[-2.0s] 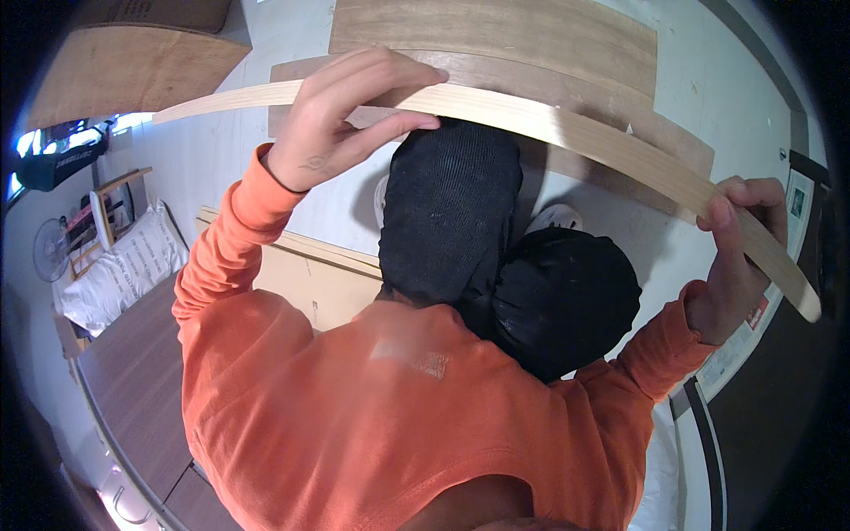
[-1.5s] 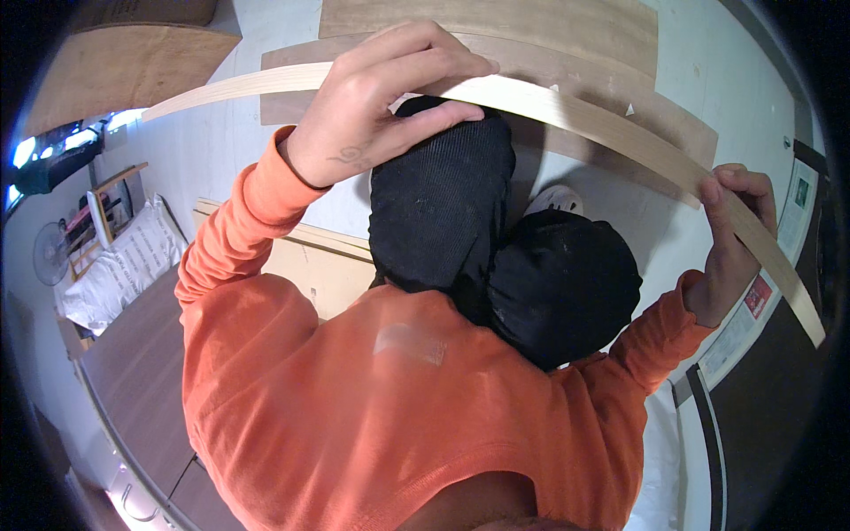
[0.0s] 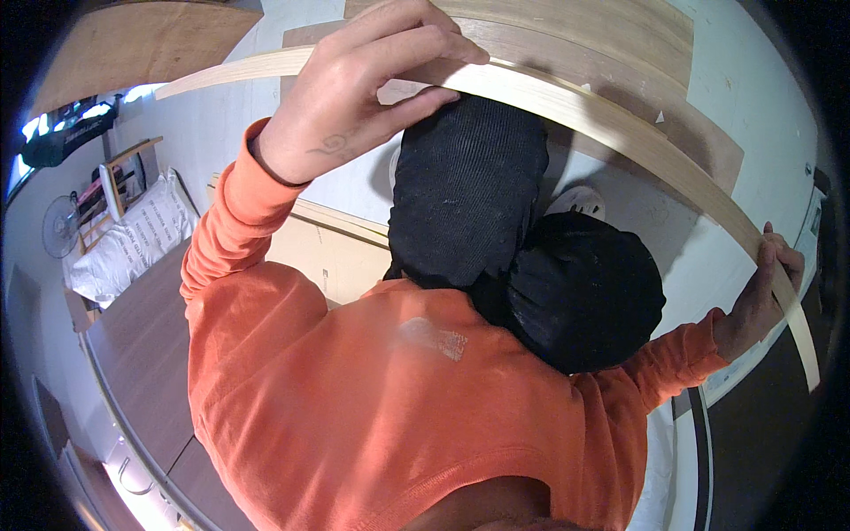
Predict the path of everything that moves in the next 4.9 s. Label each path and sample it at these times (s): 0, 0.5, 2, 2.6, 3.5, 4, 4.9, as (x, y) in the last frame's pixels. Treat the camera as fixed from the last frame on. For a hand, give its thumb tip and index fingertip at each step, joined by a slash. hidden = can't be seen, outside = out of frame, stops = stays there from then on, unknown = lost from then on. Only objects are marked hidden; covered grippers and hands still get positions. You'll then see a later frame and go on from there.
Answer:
long pale wood edging strip: (491, 81) (492, 81) (559, 105) (562, 108) (571, 113) (440, 66) (363, 70)
plywood board: (498, 77) (497, 70) (557, 97) (557, 100) (565, 92) (452, 68) (391, 54)
left hand: (448, 98)/(478, 56) (384, 82)/(422, 42) (531, 125)/(560, 103) (533, 127)/(564, 106) (543, 126)/(571, 91) (159, 114)/(163, 105) (164, 95)/(168, 95)
right hand: (766, 243)/(770, 245) (768, 246)/(768, 245) (760, 241)/(765, 235) (764, 249)/(768, 240) (776, 251)/(782, 240) (790, 267)/(782, 264) (791, 269)/(784, 262)

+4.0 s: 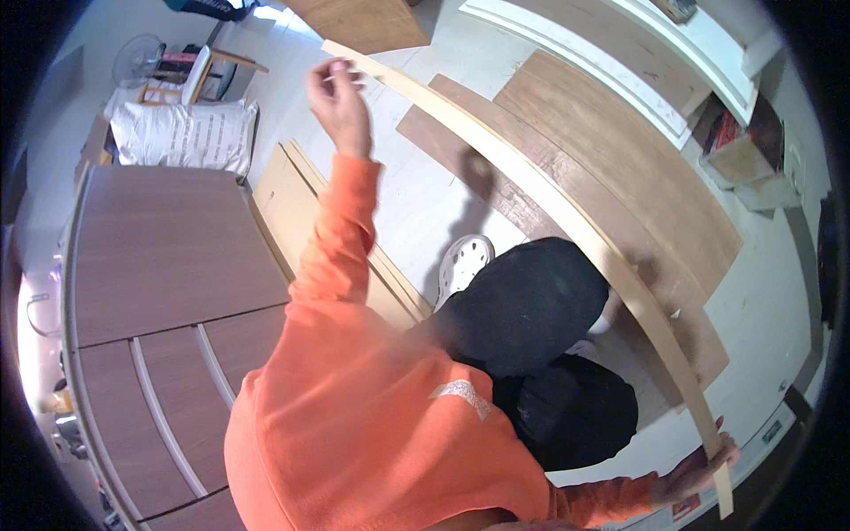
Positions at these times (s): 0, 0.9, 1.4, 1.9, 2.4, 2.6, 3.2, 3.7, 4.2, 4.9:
long pale wood edging strip: (545, 192) (529, 179) (550, 201) (654, 328) (667, 347) (657, 327) (641, 310) (643, 313) (627, 296) (618, 289)
plywood board: (551, 199) (538, 170) (564, 187) (675, 322) (679, 344) (669, 324) (656, 303) (657, 306) (645, 290) (641, 280)
left hand: (338, 62)/(344, 59) (325, 44)/(326, 47) (322, 52)/(318, 48) (628, 354)/(670, 321) (624, 327)/(655, 303) (618, 318)/(648, 293) (618, 312)/(646, 294) (615, 307)/(648, 297) (605, 300)/(635, 279) (599, 294)/(635, 277)
right hand: (731, 450)/(724, 447) (731, 451)/(727, 446) (724, 459)/(722, 449) (730, 438)/(729, 432) (727, 441)/(725, 438) (727, 430)/(728, 430) (720, 439)/(722, 430) (719, 436)/(724, 429) (717, 433)/(723, 422) (716, 441)/(716, 437)

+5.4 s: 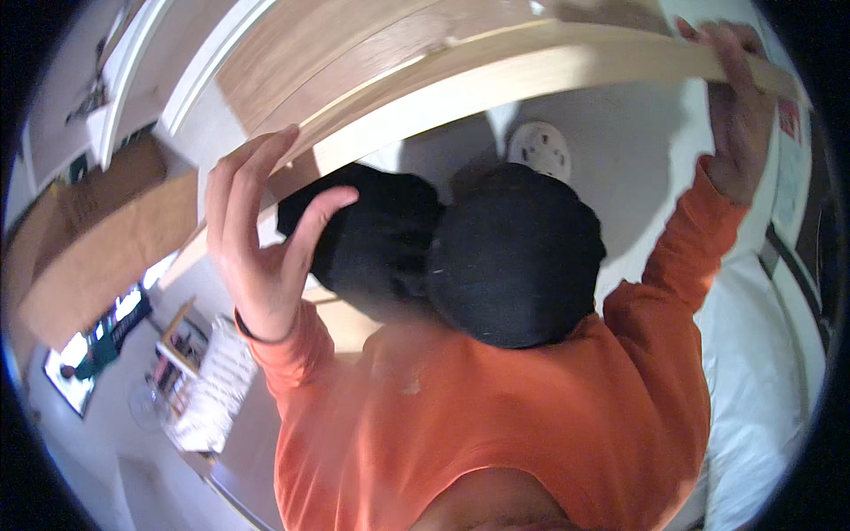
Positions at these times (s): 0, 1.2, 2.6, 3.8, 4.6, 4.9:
long pale wood edging strip: (365, 133) (574, 60) (550, 65) (476, 84) (407, 108) (399, 98)
plywood board: (372, 100) (578, 91) (515, 75) (451, 63) (406, 55) (411, 40)
left hand: (346, 186)/(294, 136) (540, 88)/(529, 38) (550, 92)/(542, 43) (633, 83)/(640, 45) (619, 86)/(633, 40) (604, 88)/(611, 34)
right hand: (722, 42)/(712, 31) (744, 30)/(708, 32) (701, 33)/(677, 21) (720, 92)/(730, 77) (664, 83)/(663, 35) (647, 89)/(644, 22)

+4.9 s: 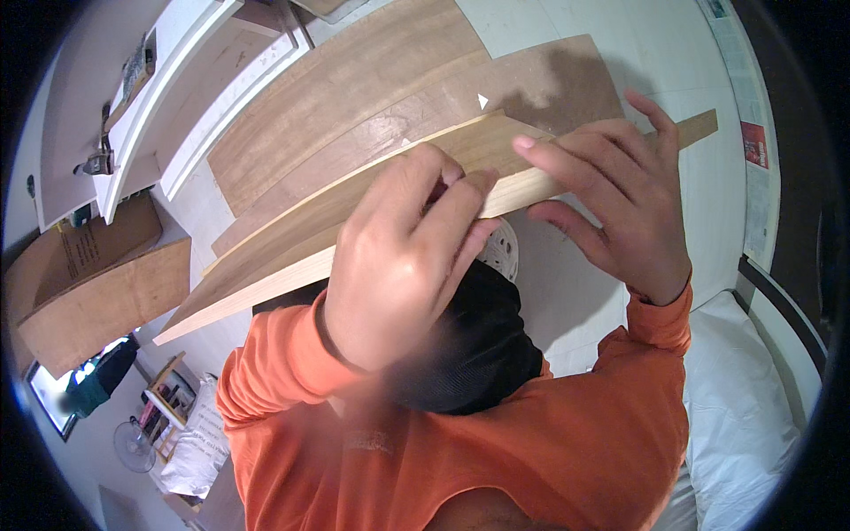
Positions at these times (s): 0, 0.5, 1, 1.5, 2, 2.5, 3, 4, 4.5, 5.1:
long pale wood edging strip: (319, 267) (327, 257) (322, 256) (464, 158) (330, 216) (272, 253) (254, 265) (201, 288) (190, 301) (214, 262)
plywood board: (325, 219) (335, 208) (325, 225) (483, 180) (326, 231) (278, 261) (259, 271) (217, 302) (206, 318) (228, 277)
left hand: (484, 228)/(484, 182) (480, 226)/(489, 179) (476, 216)/(472, 182) (463, 174)/(486, 122) (328, 246)/(296, 190) (316, 262)/(295, 219) (299, 264)/(278, 226) (180, 301)/(162, 302) (161, 332)/(157, 323) (159, 323)/(161, 324)
right hand: (536, 213)/(524, 155) (526, 215)/(520, 164) (549, 186)/(554, 133) (613, 122)/(582, 129) (605, 109)/(598, 109) (402, 206)/(392, 192) (332, 243)/(291, 213) (333, 217)/(287, 222) (267, 263)/(220, 274) (189, 304)/(165, 281)

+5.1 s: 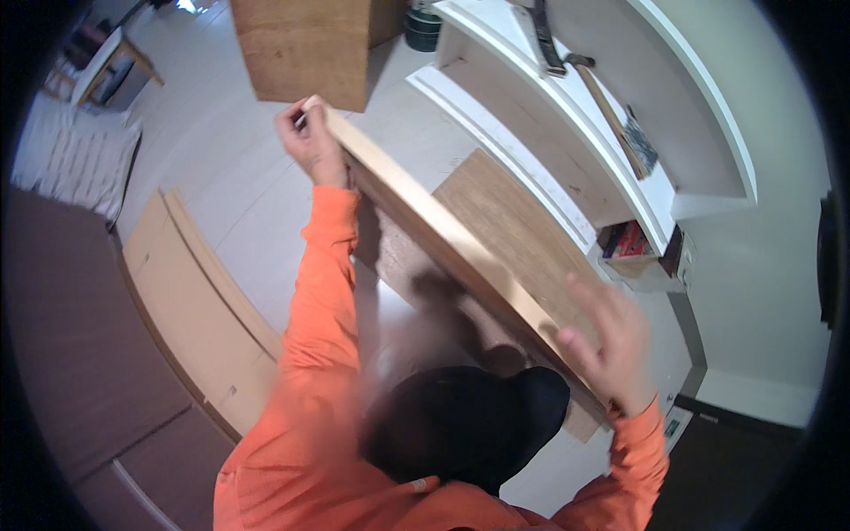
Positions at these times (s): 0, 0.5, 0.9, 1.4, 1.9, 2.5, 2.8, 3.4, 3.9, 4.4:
long pale wood edging strip: (471, 248) (460, 252) (464, 252) (492, 263) (580, 338) (591, 360) (590, 372) (579, 385) (575, 383) (569, 380)
plywood board: (454, 268) (455, 258) (460, 258) (477, 280) (570, 353) (581, 371) (592, 369) (587, 376) (584, 375) (579, 372)
claw hammer with wooden handle: (600, 100) (593, 88) (608, 115) (630, 161) (722, 425) (674, 466) (656, 486) (637, 481) (647, 487) (636, 481)
left hand: (312, 101)/(305, 102) (314, 101)/(306, 103) (320, 97)/(319, 92) (321, 87)/(318, 82) (564, 351)/(573, 319) (569, 370)/(590, 330) (624, 430)/(651, 402) (624, 436)/(628, 433) stops
right hand: (561, 328)/(573, 283) (592, 93)/(598, 88) (596, 66)/(601, 64) (608, 24)/(608, 40) (733, 384)/(743, 364) (670, 465)/(675, 454) (660, 483)/(657, 474) (642, 479)/(635, 473) stops

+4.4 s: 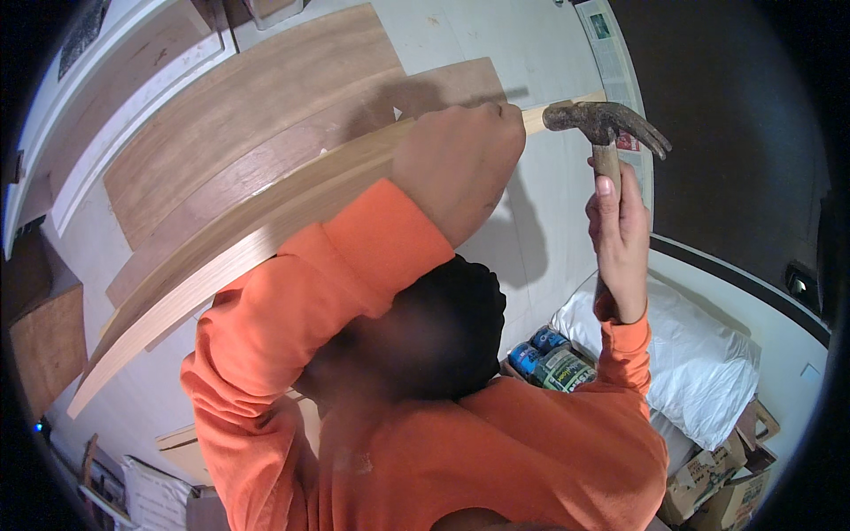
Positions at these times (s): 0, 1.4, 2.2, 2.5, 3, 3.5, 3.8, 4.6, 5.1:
long pale wood edging strip: (266, 243) (260, 248) (265, 233) (267, 236) (258, 230) (221, 241) (208, 245) (185, 262) (176, 268)
plywood board: (266, 212) (258, 220) (260, 213) (262, 218) (252, 220) (225, 248) (213, 252) (189, 267) (181, 274)
claw hammer with wooden handle: (607, 170) (618, 154) (631, 167) (611, 175) (624, 174) (625, 153) (604, 154) (590, 183) (535, 186)
left hand: (503, 148)/(494, 132) (506, 148)/(499, 128) (483, 153)/(473, 133) (465, 155)/(472, 138) (311, 223)/(302, 189) (192, 291)/(160, 267) (195, 282)/(164, 259) stops
right hand: (617, 175)/(605, 165) (615, 156)/(603, 155) (619, 166)/(602, 158) (608, 178)/(594, 168) (620, 184)/(598, 162) (621, 147)/(599, 140) (599, 150)/(584, 144) (571, 180)/(556, 167) (529, 193)/(520, 180)

